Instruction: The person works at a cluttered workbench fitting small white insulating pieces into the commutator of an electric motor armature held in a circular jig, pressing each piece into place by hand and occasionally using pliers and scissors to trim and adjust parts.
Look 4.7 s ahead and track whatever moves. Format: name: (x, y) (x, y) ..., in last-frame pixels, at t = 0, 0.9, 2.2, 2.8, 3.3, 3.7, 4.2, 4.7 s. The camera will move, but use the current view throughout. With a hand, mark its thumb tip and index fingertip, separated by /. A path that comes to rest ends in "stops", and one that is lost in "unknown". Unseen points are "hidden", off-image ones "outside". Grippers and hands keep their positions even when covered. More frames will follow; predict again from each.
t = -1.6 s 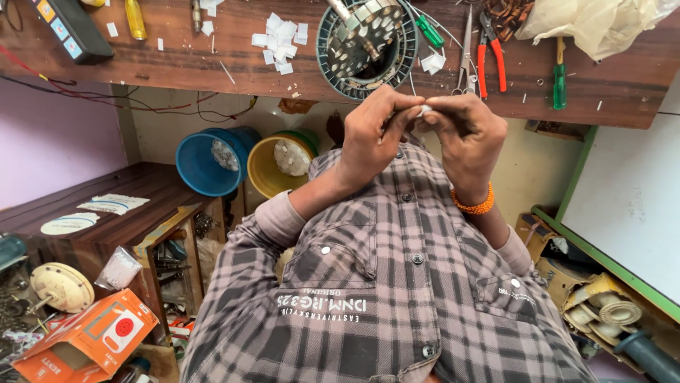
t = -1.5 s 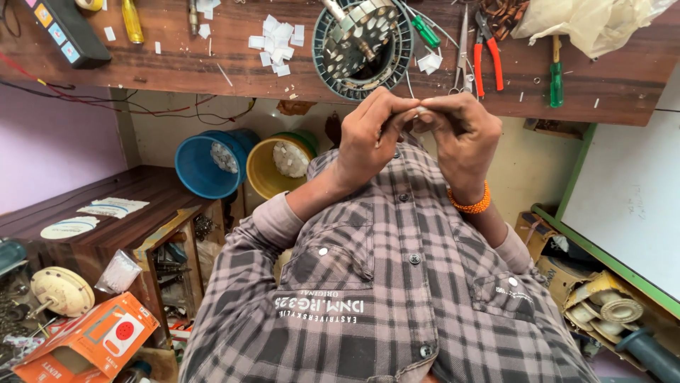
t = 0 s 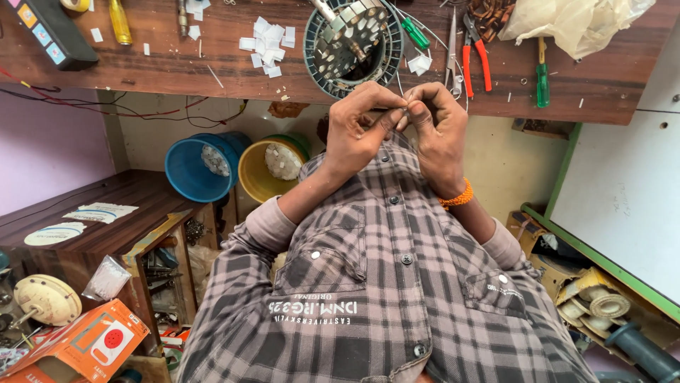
white insulating paper piece: (407, 107) (385, 109) hidden hidden hidden (442, 247) (435, 197) hidden
left hand: (400, 111)/(402, 102) (381, 119)/(381, 104) (413, 283)/(417, 287) (384, 308)/(380, 304) (386, 280)/(372, 285) (406, 249)/(391, 255) (378, 223)/(364, 208) (319, 163)/(306, 155)
right hand: (414, 104)/(409, 103) (392, 100)/(392, 98) (422, 112)/(423, 106) (447, 97)/(444, 92) (449, 101)/(446, 94) (460, 201)/(465, 171) (432, 188)/(447, 180) (484, 331)/(515, 326)

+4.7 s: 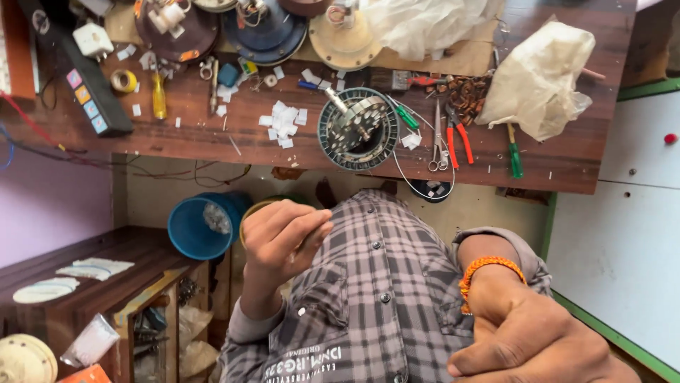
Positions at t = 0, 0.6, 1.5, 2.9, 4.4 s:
steel scissors: (438, 138) (438, 138) (438, 138) (441, 142) (386, 198)
white insulating paper piece: hidden hidden (378, 206) hidden (373, 153)
small white paper strip: hidden hidden (420, 213) hidden (442, 162)
left hand: (333, 222)/(322, 215) (287, 317)/(311, 279) (368, 201)/(372, 195) (380, 226)/(387, 223) (367, 147)/(369, 137)
right hand: (485, 370)/(513, 370) (506, 335)/(523, 334) (385, 214)/(390, 205) (417, 167)/(426, 164) (390, 260)/(366, 231)

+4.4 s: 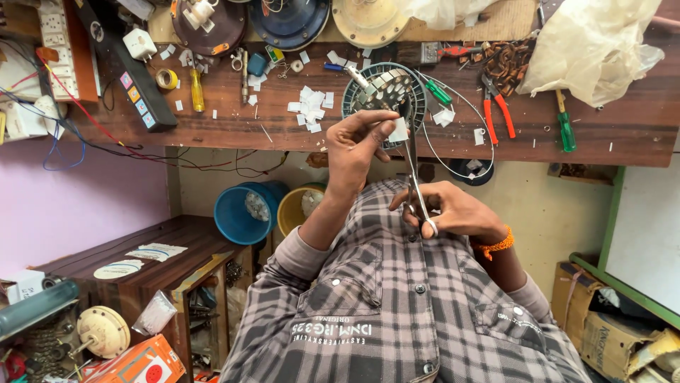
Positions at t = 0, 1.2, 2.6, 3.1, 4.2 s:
steel scissors: (413, 176) (410, 178) (419, 172) (459, 156) (462, 112)
white insulating paper piece: (397, 130) (390, 131) (397, 126) (390, 124) (401, 147)
left hand: (392, 124)/(393, 113) (384, 125)/(384, 115) (390, 119)/(393, 109) (381, 118)/(387, 110) (399, 151)/(397, 148)
right hand: (418, 239)/(394, 211) (413, 237)/(399, 215) (425, 227)/(416, 217) (442, 186)/(434, 186) (408, 144)/(410, 136)

